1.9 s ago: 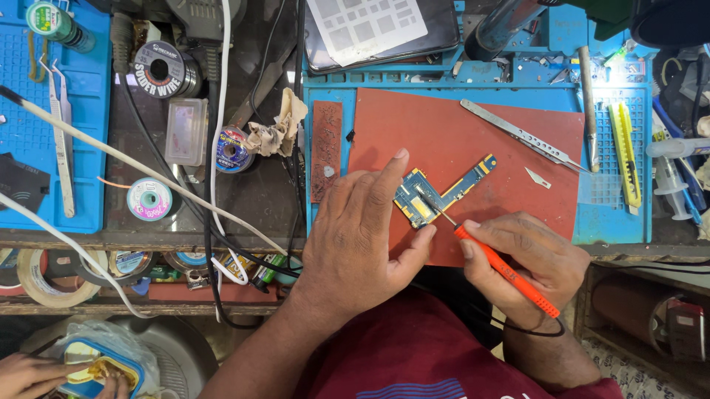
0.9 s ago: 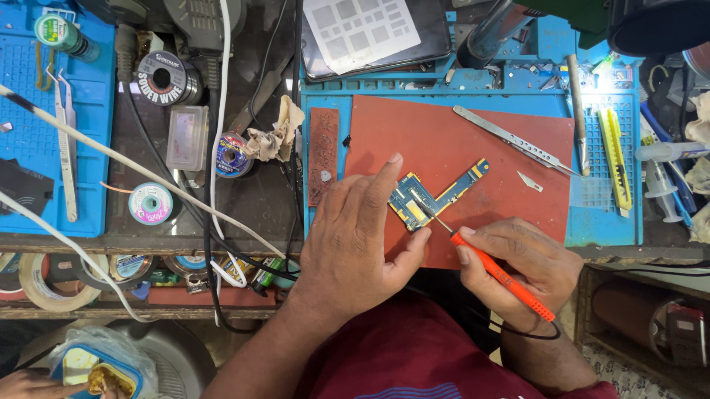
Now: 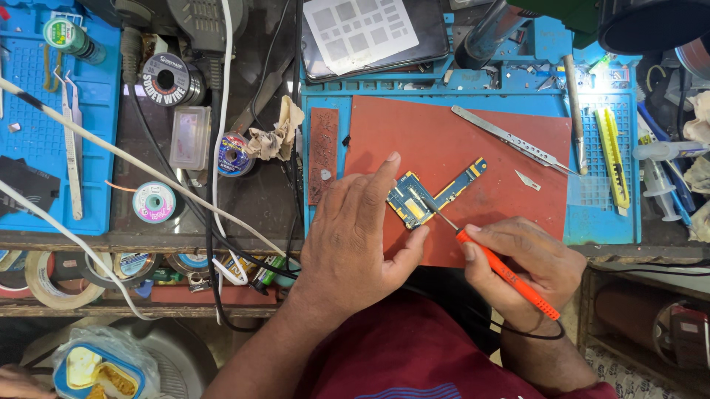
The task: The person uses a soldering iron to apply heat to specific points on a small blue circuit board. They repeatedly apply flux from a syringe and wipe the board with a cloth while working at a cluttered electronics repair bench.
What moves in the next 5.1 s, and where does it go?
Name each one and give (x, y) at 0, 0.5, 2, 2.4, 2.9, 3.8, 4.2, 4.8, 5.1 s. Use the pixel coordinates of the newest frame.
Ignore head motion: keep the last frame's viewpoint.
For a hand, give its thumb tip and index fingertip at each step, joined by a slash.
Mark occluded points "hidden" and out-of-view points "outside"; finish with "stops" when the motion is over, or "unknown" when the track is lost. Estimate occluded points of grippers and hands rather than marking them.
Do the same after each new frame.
orange-handled soldering iron: (496, 264) (495, 268) (501, 275) (502, 276) (525, 275) (508, 267) stops
right hand: (464, 243)/(472, 226) (465, 243)/(472, 227) (474, 249)/(480, 235) (474, 249)/(481, 236) (498, 247)/(499, 233) (468, 241)/(479, 228) stops

